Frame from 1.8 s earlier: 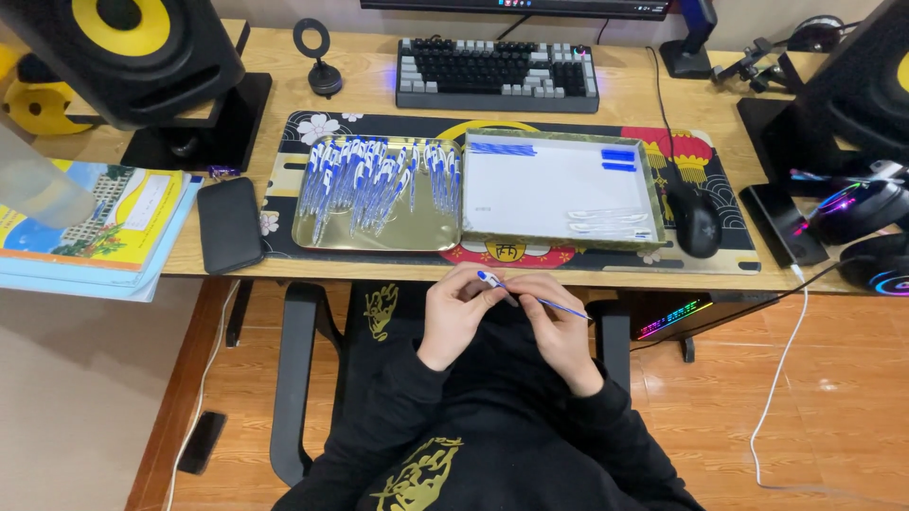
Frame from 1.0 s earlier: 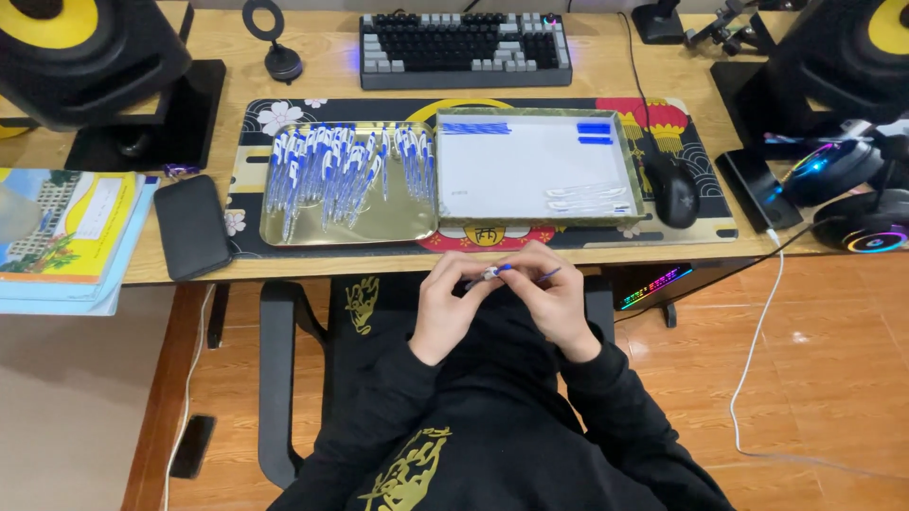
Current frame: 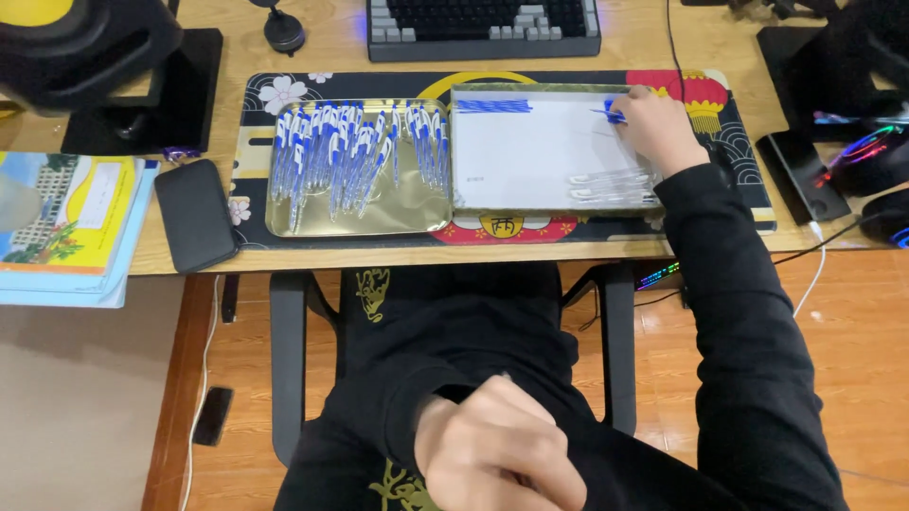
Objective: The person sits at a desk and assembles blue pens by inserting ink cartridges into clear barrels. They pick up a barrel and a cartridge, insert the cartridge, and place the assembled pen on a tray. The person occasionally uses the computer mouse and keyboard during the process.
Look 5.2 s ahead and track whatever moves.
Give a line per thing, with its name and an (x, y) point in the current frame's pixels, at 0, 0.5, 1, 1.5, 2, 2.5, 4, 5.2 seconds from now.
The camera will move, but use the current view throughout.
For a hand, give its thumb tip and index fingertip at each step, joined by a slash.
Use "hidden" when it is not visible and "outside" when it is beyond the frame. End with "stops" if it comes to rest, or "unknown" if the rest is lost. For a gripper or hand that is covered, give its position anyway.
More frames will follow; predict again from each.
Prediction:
thin blue ink cartridge: (611, 114) hidden hidden hidden (568, 269) (568, 247) (637, 180) (484, 157)
clear pen barrel with white clip: (501, 291) (493, 283) (485, 275) (498, 275) (507, 274) (532, 241) (608, 186) hidden
thin blue ink cartridge: hidden hidden hidden hidden hidden (513, 261) (517, 249) (457, 220)
left hand: (549, 506)/(559, 505) outside/(510, 506) (523, 275)/(521, 271) (471, 262)/(497, 275) (499, 277)/(505, 251) (501, 258)/(524, 270) (514, 269)/(529, 257) (462, 241)/(469, 219)
right hand: (615, 122)/(616, 107) (615, 119)/(620, 92) (555, 219)/(542, 208) (473, 318)/(477, 312) (530, 280)/(516, 260) (531, 250)/(524, 244) (619, 195)/(618, 187) (473, 183)/(472, 177)

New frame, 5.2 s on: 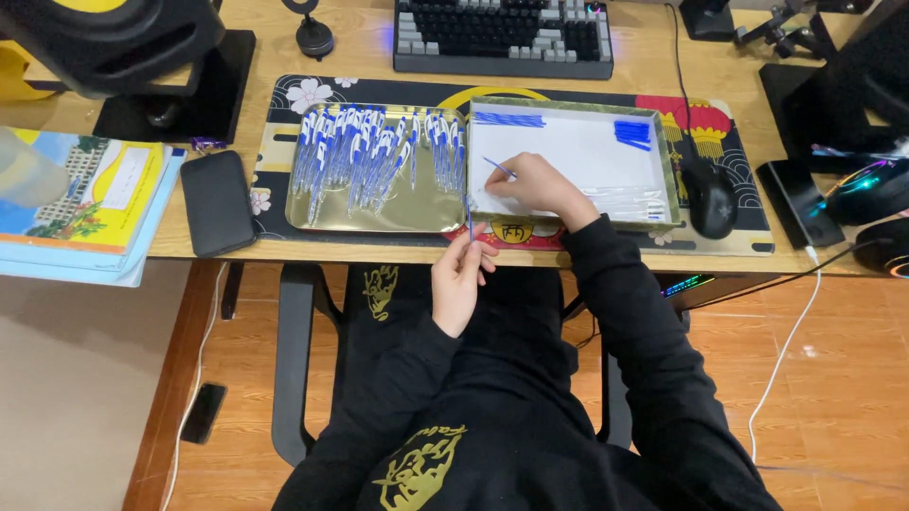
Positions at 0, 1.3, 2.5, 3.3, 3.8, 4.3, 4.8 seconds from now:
thin blue ink cartridge: (498, 168) (488, 115) (553, 162) (546, 261) (547, 276) (530, 287) (541, 280)
thin blue ink cartridge: (470, 224) (488, 122) hidden hidden hidden hidden hidden
clear pen barrel with white clip: hidden hidden (395, 145) (498, 267) (482, 259) (485, 251) (493, 263)
blue pen clicker: hidden hidden hidden (517, 239) (488, 225) (463, 230) (482, 240)
left hand: (473, 244)/(482, 225) (451, 232)/(472, 218) (404, 169)/(406, 164) (502, 265)/(508, 249) (475, 245)/(483, 235) (477, 248)/(473, 233) (493, 259)/(487, 241)
right hand: (486, 191)/(486, 186) (498, 124)/(501, 123) (541, 154)/(525, 170) (533, 261)/(519, 243) (518, 264)/(501, 261) stops

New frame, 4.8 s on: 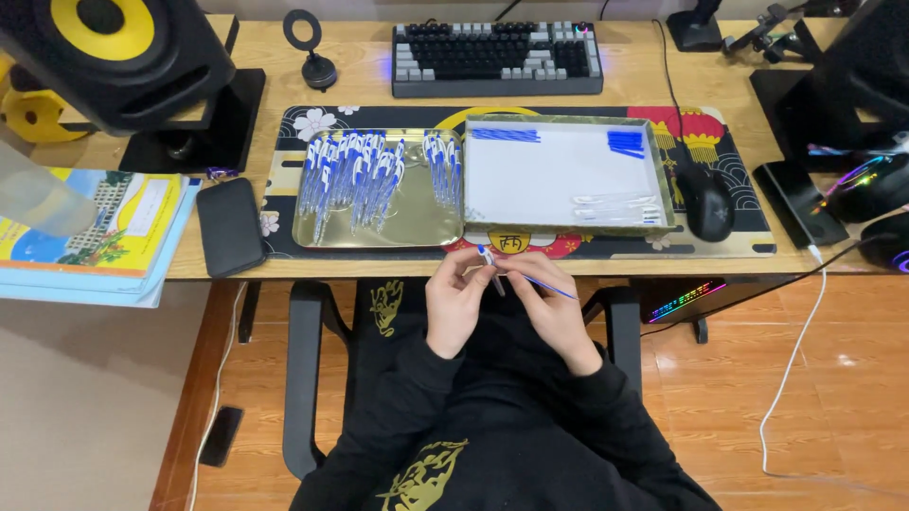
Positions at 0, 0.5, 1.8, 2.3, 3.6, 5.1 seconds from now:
thin blue ink cartridge: (537, 282) (550, 265) (610, 143) (597, 132) (603, 123) (506, 184)
clear pen barrel with white clip: (491, 270) (498, 268) (517, 267) (512, 288) (579, 110) hidden
blue pen clicker: (480, 248) (509, 260) (623, 142) hidden hidden hidden
thin blue ink cartridge: hidden hidden hidden hidden (505, 239) (460, 208)
left hand: (491, 265)/(485, 249) (512, 273)/(499, 257) (519, 276)/(521, 261) (511, 275)/(519, 250) (489, 265)/(497, 253) (453, 243)/(455, 232)
right hand: (508, 271)/(495, 262) (513, 270)/(509, 248) (627, 157)/(634, 151) (601, 134)/(603, 135) (564, 131)/(565, 113) (500, 189)/(507, 192)

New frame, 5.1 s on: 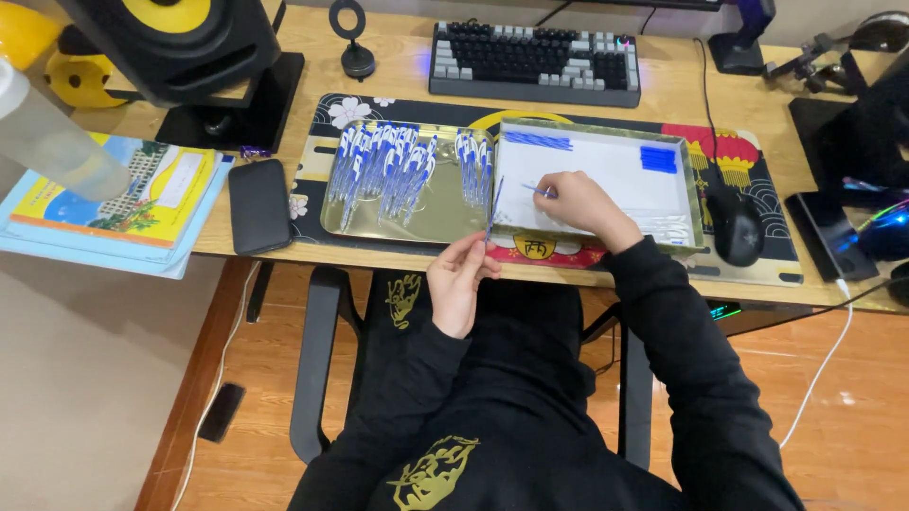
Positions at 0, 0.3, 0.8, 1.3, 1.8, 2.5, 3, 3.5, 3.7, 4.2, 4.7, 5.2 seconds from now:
thin blue ink cartridge: (540, 190) (538, 179) (507, 219) (539, 145) (552, 153) (575, 168) (596, 229) (581, 267) (595, 268) (564, 279) (567, 280) (561, 291)
thin blue ink cartridge: (493, 210) (475, 211) (478, 227) (523, 139) (518, 139) hidden hidden hidden hidden hidden hidden hidden
clear pen barrel with white clip: hidden hidden hidden hidden hidden hidden (467, 170) (542, 280) (531, 277) (525, 261) (507, 260) (510, 263)
blue pen clicker: hidden hidden hidden hidden hidden hidden hidden (568, 269) (554, 260) (529, 238) (501, 224) (489, 232)
left hand: (482, 245)/(485, 234) (467, 240)/(469, 229) (486, 250)/(485, 242) (484, 243)/(489, 234) (474, 231)/(479, 221) (464, 190)/(457, 188) (458, 201)/(456, 166) (526, 294)/(548, 269) (532, 284)/(546, 269) (527, 276)/(538, 263) (505, 259)/(512, 250) (510, 264)/(510, 251)
right hand: (533, 196)/(539, 198) (529, 183)/(530, 202) (486, 238)/(474, 228) (545, 154)/(547, 148) (536, 144)/(539, 141) (566, 169)/(560, 167) (581, 232)/(570, 224) (566, 272)/(555, 263) (582, 267)/(554, 262) (564, 271)/(539, 277) (560, 274)/(538, 269) (551, 280)/(534, 272)

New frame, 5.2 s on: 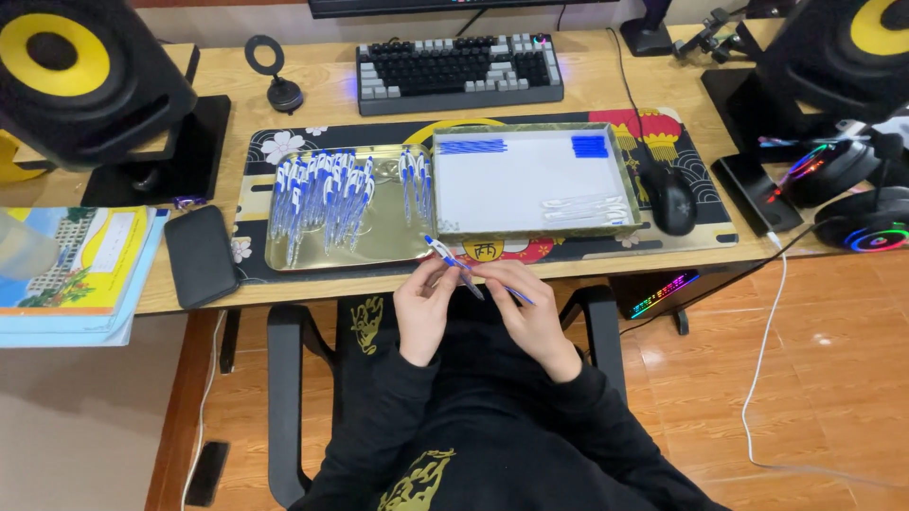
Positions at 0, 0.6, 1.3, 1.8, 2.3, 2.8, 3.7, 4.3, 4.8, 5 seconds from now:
thin blue ink cartridge: (500, 285) (500, 284) (521, 277) (525, 286) (571, 273) (587, 128) (574, 155) (551, 199) (524, 250) (529, 223)
clear pen barrel with white clip: (454, 267) (452, 264) (471, 276) (476, 276) (479, 278) (482, 274) (478, 267) (479, 295) (487, 238) (488, 210)
blue pen clicker: (429, 240) (423, 242) (454, 263) (487, 271) (517, 266) (585, 133) (578, 149) hidden hidden hidden
left hand: (455, 268)/(453, 254) (458, 269)/(450, 249) (474, 280)/(468, 264) (488, 284)/(475, 270) (488, 287)/(477, 277) (486, 284)/(479, 273) (483, 284)/(482, 253) (440, 269)/(441, 262) (459, 270)/(468, 269) (461, 273)/(469, 272)
right hand: (488, 276)/(471, 271) (484, 275)/(469, 269) (509, 267)/(485, 273) (487, 278)/(484, 265) (521, 261)/(519, 259) (576, 130)/(575, 121) (569, 158)/(574, 152) (469, 291)/(460, 263) (474, 250)/(473, 236) (474, 223)/(473, 211)

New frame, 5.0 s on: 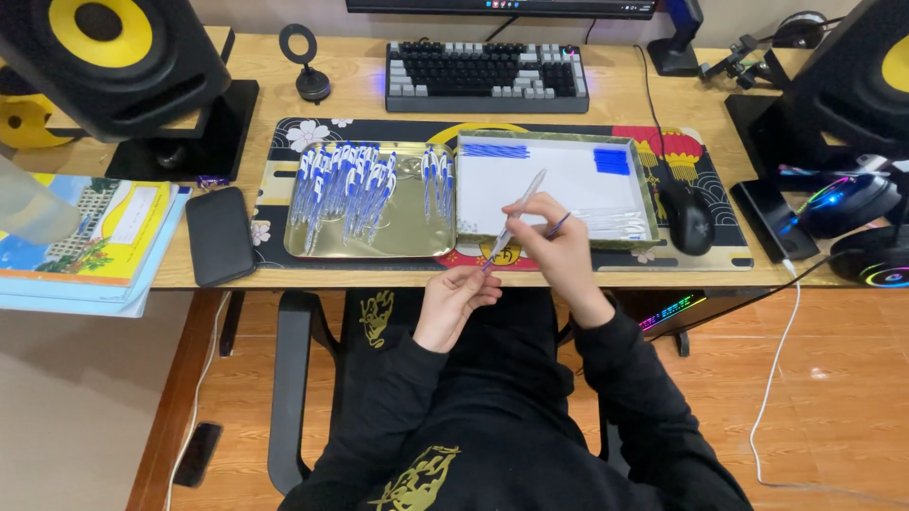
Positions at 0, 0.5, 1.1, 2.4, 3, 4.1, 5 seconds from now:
thin blue ink cartridge: (558, 226) (531, 222) (489, 191) (493, 146) (621, 182) (588, 182) (526, 285)
clear pen barrel with white clip: (518, 210) (517, 187) (477, 184) (493, 133) (599, 207) hidden hidden
thin blue ink cartridge: (491, 258) (483, 241) (453, 231) (483, 149) hidden hidden hidden
blue and white pen: hidden hidden hidden hidden hidden (406, 172) (488, 268)
left hand: (480, 272)/(488, 272) (468, 265)/(477, 266) (451, 258)/(460, 258) (449, 253)/(460, 252) (401, 229)/(413, 226) (419, 194)/(414, 190) (478, 271)/(480, 263)
right hand: (503, 222)/(503, 210) (489, 221)/(485, 214) (476, 213)/(481, 211) (499, 155)/(512, 149) (608, 208)/(620, 201) (576, 184)/(570, 195) (525, 279)/(506, 284)

